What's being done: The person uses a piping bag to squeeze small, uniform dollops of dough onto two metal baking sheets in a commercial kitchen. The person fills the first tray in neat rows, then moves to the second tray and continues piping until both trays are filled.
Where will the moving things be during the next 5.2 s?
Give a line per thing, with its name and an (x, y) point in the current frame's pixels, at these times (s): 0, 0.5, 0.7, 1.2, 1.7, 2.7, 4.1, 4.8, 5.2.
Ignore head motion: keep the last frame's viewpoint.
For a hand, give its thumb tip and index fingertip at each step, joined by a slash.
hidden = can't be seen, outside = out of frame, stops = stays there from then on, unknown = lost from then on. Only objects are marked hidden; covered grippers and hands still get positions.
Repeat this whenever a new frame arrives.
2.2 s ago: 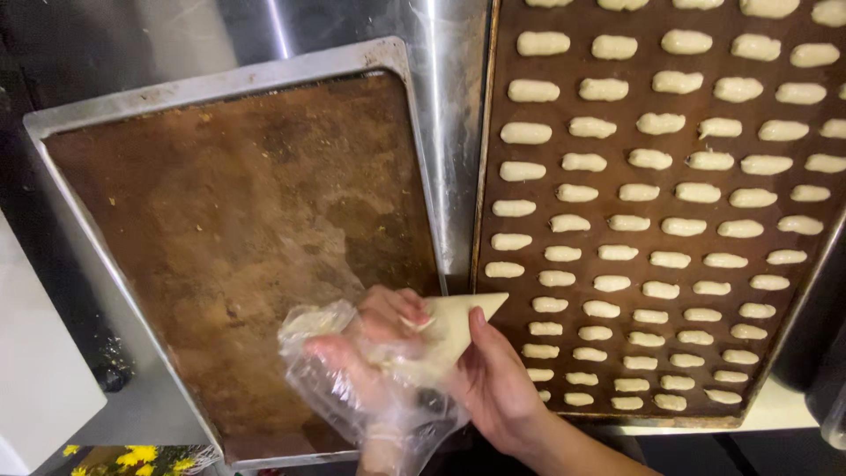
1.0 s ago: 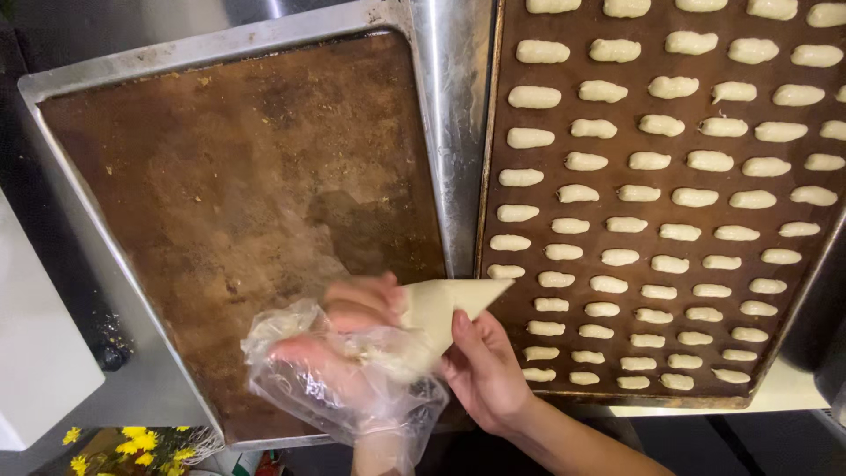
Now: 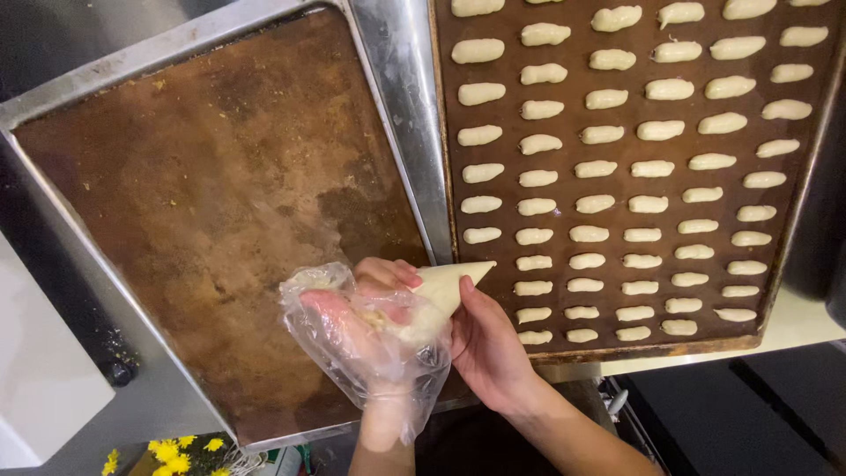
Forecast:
clear plastic piping bag of dough: (407, 315) (399, 320) (394, 323) (394, 353) (411, 353) (408, 368) (412, 390) (423, 384) (415, 388)
left hand: (300, 306)/(386, 323) (289, 305)/(373, 314) (286, 317)/(367, 328) (270, 373)/(376, 365) (305, 336)/(384, 356) (274, 394)/(373, 395) (301, 404)/(381, 403) (362, 381)/(390, 390) (362, 363)/(381, 396)
right hand: (472, 280)/(431, 284) (461, 287)/(420, 292) (455, 287)/(415, 296) (468, 315)/(420, 307) (466, 319)/(423, 325) (468, 340)/(422, 327) (460, 364)/(424, 356) stops

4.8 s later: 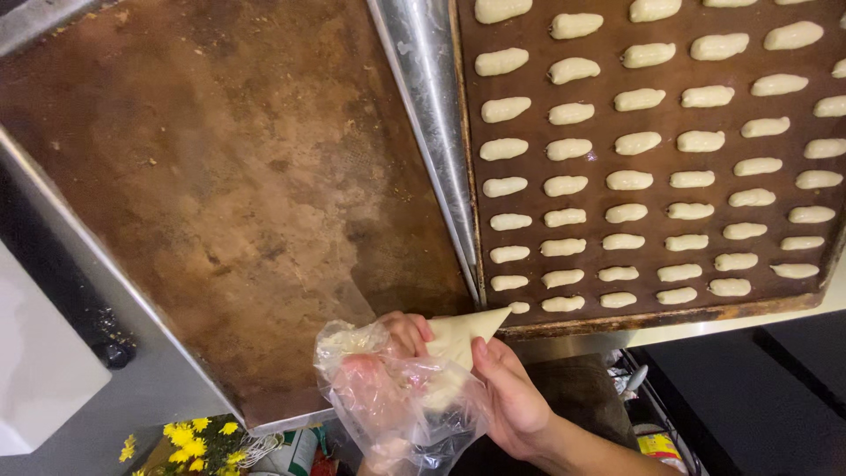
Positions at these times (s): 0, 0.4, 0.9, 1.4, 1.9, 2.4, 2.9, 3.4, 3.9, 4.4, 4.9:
clear plastic piping bag of dough: (434, 364) (425, 368) (367, 380) (129, 258) (118, 14) outside (142, 4) (145, 26) (151, 38) (169, 49) (161, 64)
left hand: (367, 360)/(398, 371) (368, 342)/(389, 378) (217, 384)/(307, 386) outside outside/(76, 30) outside outside/(102, 7) outside outside outside/(103, 18) outside/(170, 62)
right hand: (479, 341)/(439, 340) (473, 343)/(435, 342) (397, 392)/(389, 340) (162, 257)/(178, 205) outside outside outside outside (279, 13)/(239, 36) (278, 20)/(239, 45) (260, 29)/(219, 50)

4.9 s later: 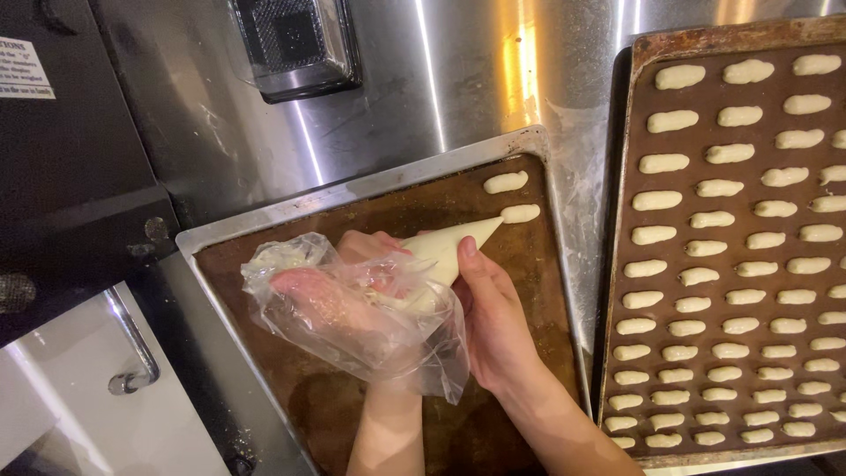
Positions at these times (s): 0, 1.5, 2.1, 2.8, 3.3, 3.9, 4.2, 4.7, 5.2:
clear plastic piping bag of dough: (407, 275) (420, 303) (433, 330) (438, 328) (423, 341) (456, 352) (457, 353) (437, 363) (439, 387)
left hand: (327, 280)/(410, 271) (306, 314)/(388, 313) (396, 331)/(427, 340) (450, 332)/(441, 323) (369, 377)/(417, 336) (385, 379)/(445, 347) (440, 374)/(429, 357) (386, 402)/(429, 377) (323, 458)/(425, 404)
right hand: (475, 245)/(425, 246) (481, 271)/(433, 267) (496, 300)/(448, 296) (497, 299)/(451, 305) (479, 307)/(442, 317) (512, 324)/(465, 311) (511, 325)/(465, 315) (492, 334)/(452, 326) (495, 351)/(450, 338)

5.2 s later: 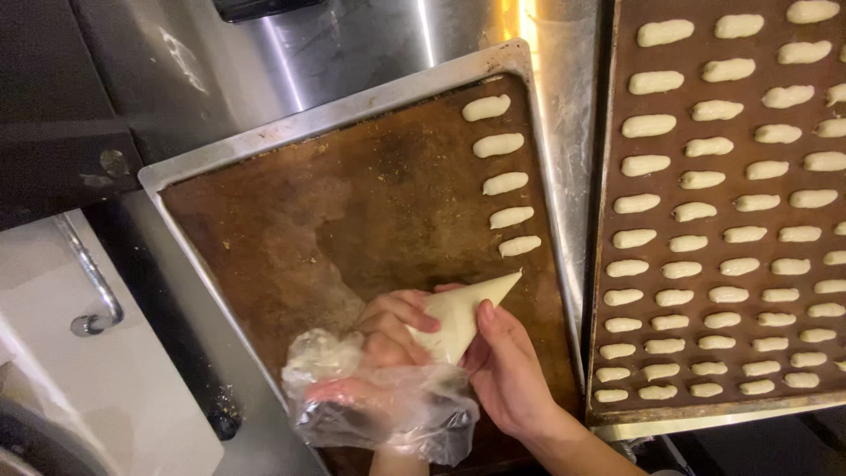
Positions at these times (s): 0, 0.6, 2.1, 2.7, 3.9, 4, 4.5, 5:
clear plastic piping bag of dough: (431, 338) (458, 325) (467, 349) (461, 360) (476, 373) (472, 373) (452, 380) (432, 396)
left hand: (310, 405)/(417, 357) (373, 365)/(447, 341) (368, 388)/(451, 370) (359, 386)/(440, 373) (390, 432)/(452, 406) (444, 383)/(448, 394) (346, 436)/(420, 408) (464, 402)/(430, 397)
right hand: (488, 302)/(442, 292) (513, 291)/(462, 281) (525, 316)/(474, 298) (519, 325)/(469, 312) (522, 346)/(472, 329) (521, 346)/(469, 330) (508, 354)/(461, 337) (483, 375)/(453, 355)

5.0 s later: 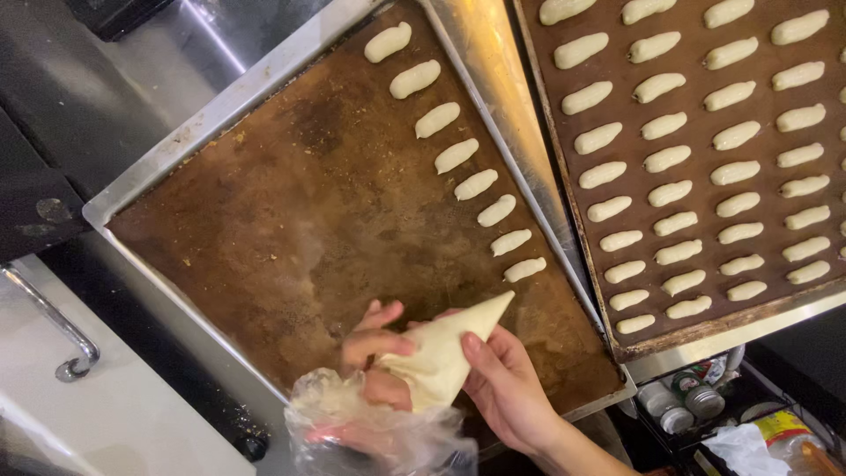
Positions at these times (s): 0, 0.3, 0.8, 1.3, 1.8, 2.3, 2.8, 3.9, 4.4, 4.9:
clear plastic piping bag of dough: (423, 370) (455, 377) (469, 364) (460, 368) (446, 389) (481, 391) (502, 382) (499, 407) (513, 399) (500, 406)
left hand: (449, 369)/(418, 371) (354, 430)/(428, 418) (459, 403)/(473, 388) (417, 408)/(448, 402) (477, 419)/(437, 417) (394, 446)/(466, 403) (433, 423)/(497, 388) (417, 467)/(479, 430) (450, 416)/(493, 385) (429, 430)/(470, 388)
right hand: (474, 339)/(444, 326) (506, 350)/(467, 324) (517, 328)/(473, 322) (506, 334)/(462, 327) (499, 364)/(470, 345) (543, 345)/(497, 333) (551, 335)/(507, 328) (545, 359)/(500, 358) (556, 353)/(510, 352) (539, 362)/(496, 364)

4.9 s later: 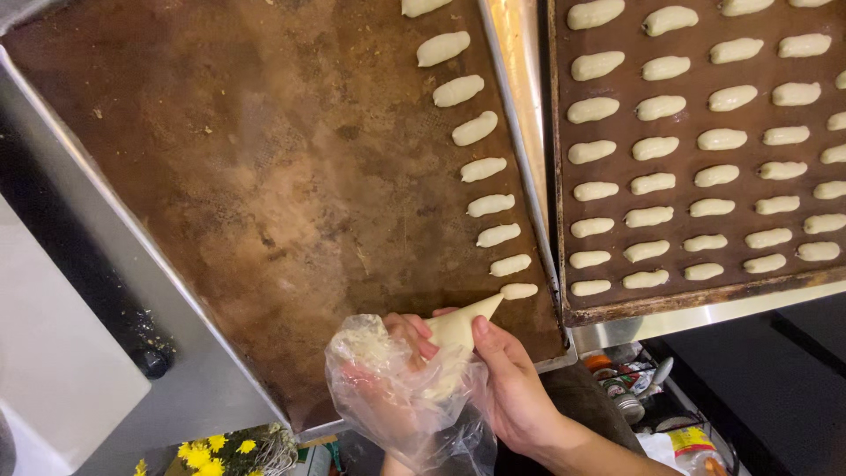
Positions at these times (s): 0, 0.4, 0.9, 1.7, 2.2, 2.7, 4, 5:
clear plastic piping bag of dough: (431, 360) (447, 372) (460, 369) (444, 380) (470, 386) (466, 387) (193, 193) outside
left hand: (348, 372)/(404, 339) (387, 411)/(425, 409) (385, 373)/(443, 349) (413, 382)/(425, 368) (452, 369)/(463, 362) (460, 386)/(457, 371) outside/(120, 258) outside
right hand: (481, 319)/(436, 320) (495, 338)/(450, 333) (509, 338)/(465, 331) (489, 343)/(443, 341) (517, 357)/(474, 364) (513, 361)/(474, 378) (317, 140)/(279, 125) outside

